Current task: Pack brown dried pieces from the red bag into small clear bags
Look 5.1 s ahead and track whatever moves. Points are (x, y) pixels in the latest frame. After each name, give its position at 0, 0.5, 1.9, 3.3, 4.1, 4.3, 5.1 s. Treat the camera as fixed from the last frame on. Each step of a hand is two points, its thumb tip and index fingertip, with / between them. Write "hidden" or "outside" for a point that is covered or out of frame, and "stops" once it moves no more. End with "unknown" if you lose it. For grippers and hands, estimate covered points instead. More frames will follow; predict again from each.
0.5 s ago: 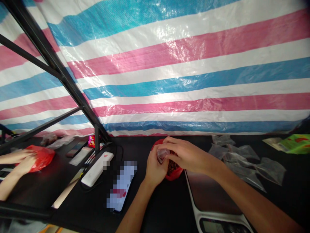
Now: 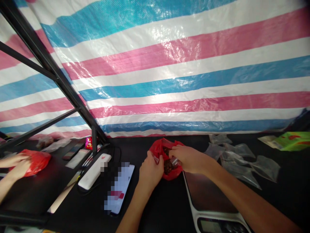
red plastic bag of brown dried pieces: (168, 160) (167, 155) (168, 161) (168, 161) (166, 154) (166, 153) (166, 150)
small clear zip bag: (156, 159) (159, 165) (144, 153) (160, 157) (173, 177) (170, 175) (162, 161)
small clear scoop cup: (174, 161) hidden (172, 151) (163, 150) (174, 151) (173, 150) (170, 150)
left hand: (162, 157)/(156, 157) (159, 155)/(153, 153) (148, 149)/(145, 149) (167, 154)/(162, 145) (173, 183)/(180, 180) (165, 179)/(175, 173) (164, 158)/(168, 155)
right hand: (181, 162)/(175, 164) (180, 156)/(176, 158) (173, 155)/(168, 152) (169, 150)/(158, 149) (179, 151)/(174, 152) (179, 151)/(173, 150) (174, 153)/(168, 152)

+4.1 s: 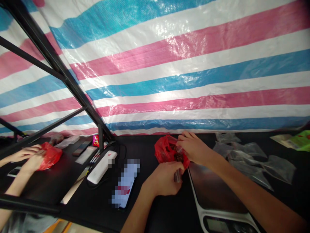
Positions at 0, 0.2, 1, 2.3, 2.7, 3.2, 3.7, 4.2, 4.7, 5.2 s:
small clear zip bag: (178, 175) (175, 173) (167, 159) (162, 155) (161, 154) (161, 154) (162, 155) (160, 153) (161, 152) (164, 152)
small clear scoop cup: (178, 150) (178, 148) (174, 148) (176, 149) (173, 152) (169, 146) (167, 149) (171, 149) (172, 148) (173, 151)
left hand: (178, 181)/(185, 178) (169, 177)/(180, 171) (169, 156)/(173, 153) (166, 154)/(161, 144) (166, 153)/(162, 145) (167, 152)/(162, 144) (168, 152)/(162, 143) (168, 152)/(159, 141) (166, 152)/(157, 141) (161, 157)/(162, 144)
right hand: (184, 149)/(178, 150) (184, 149)/(177, 149) (179, 151)/(173, 150) (180, 150)/(172, 148) (176, 154)/(170, 152) (172, 148)/(167, 147) (170, 149)/(162, 147) (168, 153)/(164, 150) (168, 151)/(168, 153) (173, 153)/(173, 153)

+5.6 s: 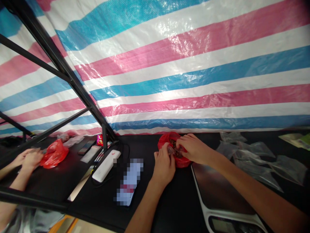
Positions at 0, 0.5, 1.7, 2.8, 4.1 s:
small clear zip bag: (170, 150) (168, 150) (165, 150) (222, 188) (220, 189)
left hand: (171, 156)/(170, 144) (170, 151)/(169, 143) (171, 150)/(161, 138) (183, 160)/(188, 162) (167, 151)/(172, 153)
right hand: (183, 150)/(180, 150) (179, 151)/(175, 147) (174, 147)/(172, 151) (221, 151)/(215, 149) (213, 182)/(214, 168)

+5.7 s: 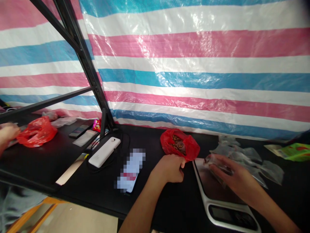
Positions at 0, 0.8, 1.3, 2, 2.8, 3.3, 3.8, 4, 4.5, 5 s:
small clear zip bag: hidden (216, 176) (216, 176) (208, 162) (197, 153) (198, 154) (198, 152) (198, 154) (200, 153) (201, 156)
left hand: (179, 172)/(185, 171) (173, 145)/(179, 147) (179, 151)/(184, 153) (183, 153)/(188, 152) (195, 144)/(200, 146) (195, 146)/(200, 150) (193, 146)/(198, 146) (194, 146)/(200, 147) (197, 147)/(203, 149) (199, 148)/(201, 150)

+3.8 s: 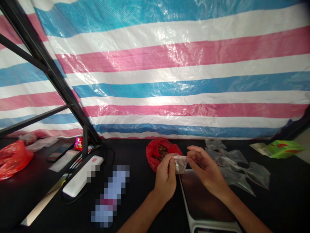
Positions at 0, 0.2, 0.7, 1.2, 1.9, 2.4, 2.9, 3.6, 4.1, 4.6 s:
small clear zip bag: (180, 164) (181, 167) (183, 166) (183, 170) (182, 169) (182, 170) (184, 173) (199, 153) (184, 151) (184, 151)
left hand: (173, 159)/(180, 158) (175, 160)/(182, 159) (178, 160)/(185, 160) (180, 160)/(183, 162) (179, 160)/(180, 162) (179, 159)/(182, 162) (182, 162)/(183, 165) (170, 157)/(174, 153) (151, 153)/(151, 144) (143, 154)/(146, 148)
right hand: (188, 158)/(187, 149) (187, 158)/(186, 149) (188, 158)/(189, 148) (185, 161)/(186, 152) (184, 162)/(185, 151) (184, 161)/(185, 150) (185, 162)/(186, 151) (198, 149)/(201, 143) (182, 167)/(176, 159) (186, 163)/(179, 156)

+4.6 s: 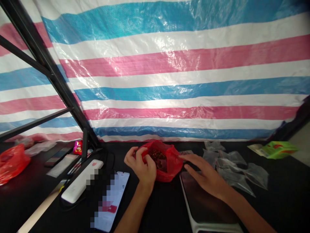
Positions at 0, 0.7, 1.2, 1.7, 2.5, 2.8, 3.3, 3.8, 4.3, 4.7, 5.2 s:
red plastic bag of brown dried pieces: (161, 160) (157, 158) (158, 158) (154, 162) (154, 162) (154, 162) (157, 166) (160, 166) stops
small clear zip bag: (210, 158) (206, 160) (205, 161) (191, 159) (146, 146) (148, 150) (147, 150) (153, 155) (151, 153) (152, 151) (150, 149)
small clear scoop cup: hidden hidden hidden hidden (161, 161) (167, 161) (167, 160) (168, 161) (167, 163) stops
left hand: (144, 156)/(147, 150) (172, 170)/(182, 170) (171, 167)/(180, 170) (185, 172)/(182, 156) (152, 149)/(150, 142) (149, 154)/(148, 148) (152, 148)/(152, 148) (155, 157)/(157, 154) (155, 152)/(157, 153) (156, 151)/(157, 154) (158, 151)/(157, 150)
right hand: (186, 165)/(179, 158) (200, 161)/(196, 155) (212, 167)/(198, 154) (198, 159)/(195, 152) (165, 160)/(162, 158) (166, 166)/(161, 161) (168, 165)/(164, 160) (170, 164)/(165, 159) (169, 165)/(163, 161) stops

